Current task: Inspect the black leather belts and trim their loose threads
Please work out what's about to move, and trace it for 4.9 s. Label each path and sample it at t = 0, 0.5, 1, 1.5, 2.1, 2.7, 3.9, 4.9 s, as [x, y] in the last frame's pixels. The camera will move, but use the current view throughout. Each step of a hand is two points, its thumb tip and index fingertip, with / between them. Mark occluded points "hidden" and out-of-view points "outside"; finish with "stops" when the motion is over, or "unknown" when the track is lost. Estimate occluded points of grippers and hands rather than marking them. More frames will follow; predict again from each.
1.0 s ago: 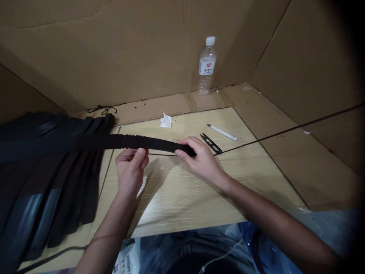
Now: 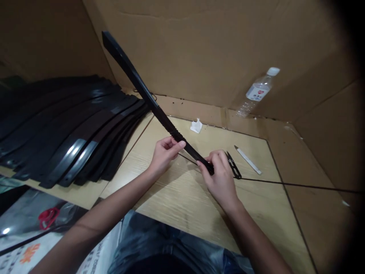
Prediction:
black curved strip with cord-wrapped middle: [168, 124] [169, 128] [169, 124] [167, 132] [169, 140] [171, 123] [166, 133] [160, 138]
long black cord: [265, 181] [263, 184] [269, 186] [273, 184] [294, 187] [299, 185] [293, 178] [292, 178]
left hand: [186, 141]/[176, 151] [187, 146]/[178, 156] [184, 142]/[177, 156] [190, 149]/[191, 145] [193, 153]/[182, 157] [182, 139]/[177, 147] [192, 148]/[179, 156] [192, 153]/[188, 144]
right hand: [200, 162]/[205, 162] [202, 163]/[209, 164] [202, 162]/[202, 153] [201, 163]/[202, 156] [203, 160]/[208, 164] [197, 161]/[199, 157] [205, 159]/[206, 156] [202, 159]/[203, 153]

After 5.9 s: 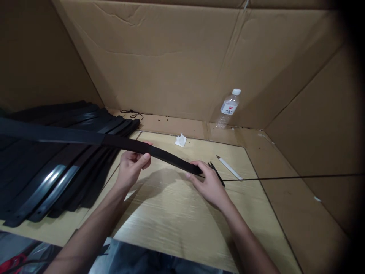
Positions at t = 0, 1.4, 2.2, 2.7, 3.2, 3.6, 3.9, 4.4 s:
black curved strip with cord-wrapped middle: [129, 145] [126, 145] [154, 147] [178, 166] [176, 168] [178, 169] [179, 171] [179, 173]
long black cord: [257, 179] [248, 176] [259, 199] [280, 233] [275, 216] [273, 229] [272, 226] [269, 227]
left hand: [151, 155]/[152, 147] [150, 157]/[149, 148] [162, 161]/[164, 163] [180, 181]/[177, 186] [180, 184]/[179, 188] [181, 187]/[179, 189] [181, 188]/[179, 192] [181, 190]/[177, 194]
right hand: [188, 174]/[189, 166] [184, 178]/[190, 181] [180, 190]/[182, 161] [177, 187]/[182, 155] [178, 189]/[178, 160] [176, 191]/[181, 160] [177, 194]/[181, 163] [177, 197]/[184, 161]

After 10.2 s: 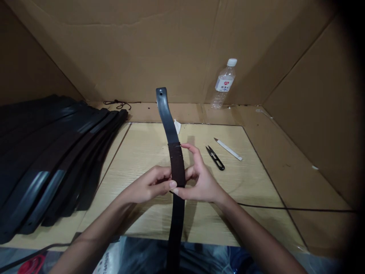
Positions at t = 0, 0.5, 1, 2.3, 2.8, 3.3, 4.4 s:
black curved strip with cord-wrapped middle: [177, 164] [178, 169] [184, 173] [194, 178] [195, 179] [198, 181] [180, 142]
long black cord: [268, 208] [266, 210] [276, 212] [287, 214] [288, 214] hidden outside
left hand: [178, 186]/[176, 189] [178, 190]/[175, 196] [183, 194]/[177, 198] [191, 200]/[181, 204] [191, 199]/[181, 205] unknown
right hand: [173, 191]/[181, 146] [174, 196]/[177, 151] [191, 155]/[190, 148] [200, 161]/[181, 144] [201, 160]/[180, 142] [205, 161]/[197, 167] [194, 110]/[149, 125]

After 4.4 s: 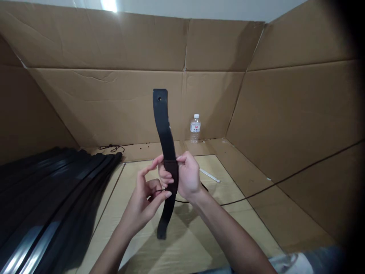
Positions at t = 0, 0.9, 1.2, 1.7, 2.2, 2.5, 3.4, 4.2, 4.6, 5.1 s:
black curved strip with cord-wrapped middle: [172, 172] [158, 170] [159, 169] [154, 166] [135, 158] [123, 159] [123, 175] [144, 162] [143, 166] [137, 173]
long black cord: [257, 193] [245, 192] [243, 197] [246, 189] [240, 182] [233, 177] [229, 182] [217, 150] [212, 156] [207, 159]
left hand: [168, 190]/[160, 171] [163, 189]/[146, 165] [163, 188]/[147, 165] [158, 182]/[142, 157] [145, 170]/[143, 175] [132, 167]/[137, 163] [141, 188]/[138, 182] [151, 178]/[150, 181] [150, 181]/[150, 184] [148, 180]/[146, 189]
right hand: [176, 156]/[157, 165] [159, 160]/[146, 160] [159, 160]/[146, 160] [157, 153]/[143, 157] [149, 172]/[148, 157] [164, 208]/[163, 198] [173, 200]/[173, 217] [178, 186]/[178, 201] [178, 188]/[178, 203] [175, 195]/[178, 194]

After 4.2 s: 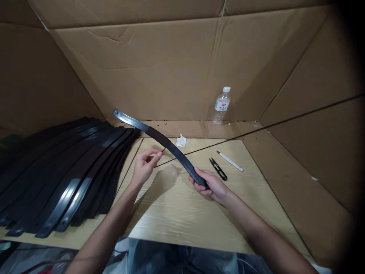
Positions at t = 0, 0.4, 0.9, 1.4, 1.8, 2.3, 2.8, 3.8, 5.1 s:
black curved strip with cord-wrapped middle: [159, 137] [157, 142] [151, 148] [155, 148] [154, 151] [156, 154] [157, 152] [154, 152] [154, 159]
long black cord: [251, 132] [243, 139] [234, 142] [238, 143] [242, 157] [242, 154] [243, 142] [234, 138] [236, 126]
left hand: [165, 155]/[163, 157] [164, 158]/[163, 160] [162, 156]/[160, 164] [164, 158]/[161, 166] [165, 160]/[164, 165] [169, 162]/[168, 167] [169, 162]/[167, 169] [167, 161]/[166, 171] [166, 164]/[165, 172]
right hand: [193, 167]/[191, 181] [192, 169]/[190, 183] [189, 175]/[192, 174] [192, 177]/[198, 175] [188, 175]/[188, 171] [193, 173]/[196, 173] [192, 170]/[193, 164] [188, 175]/[190, 173] [223, 134]/[215, 142]

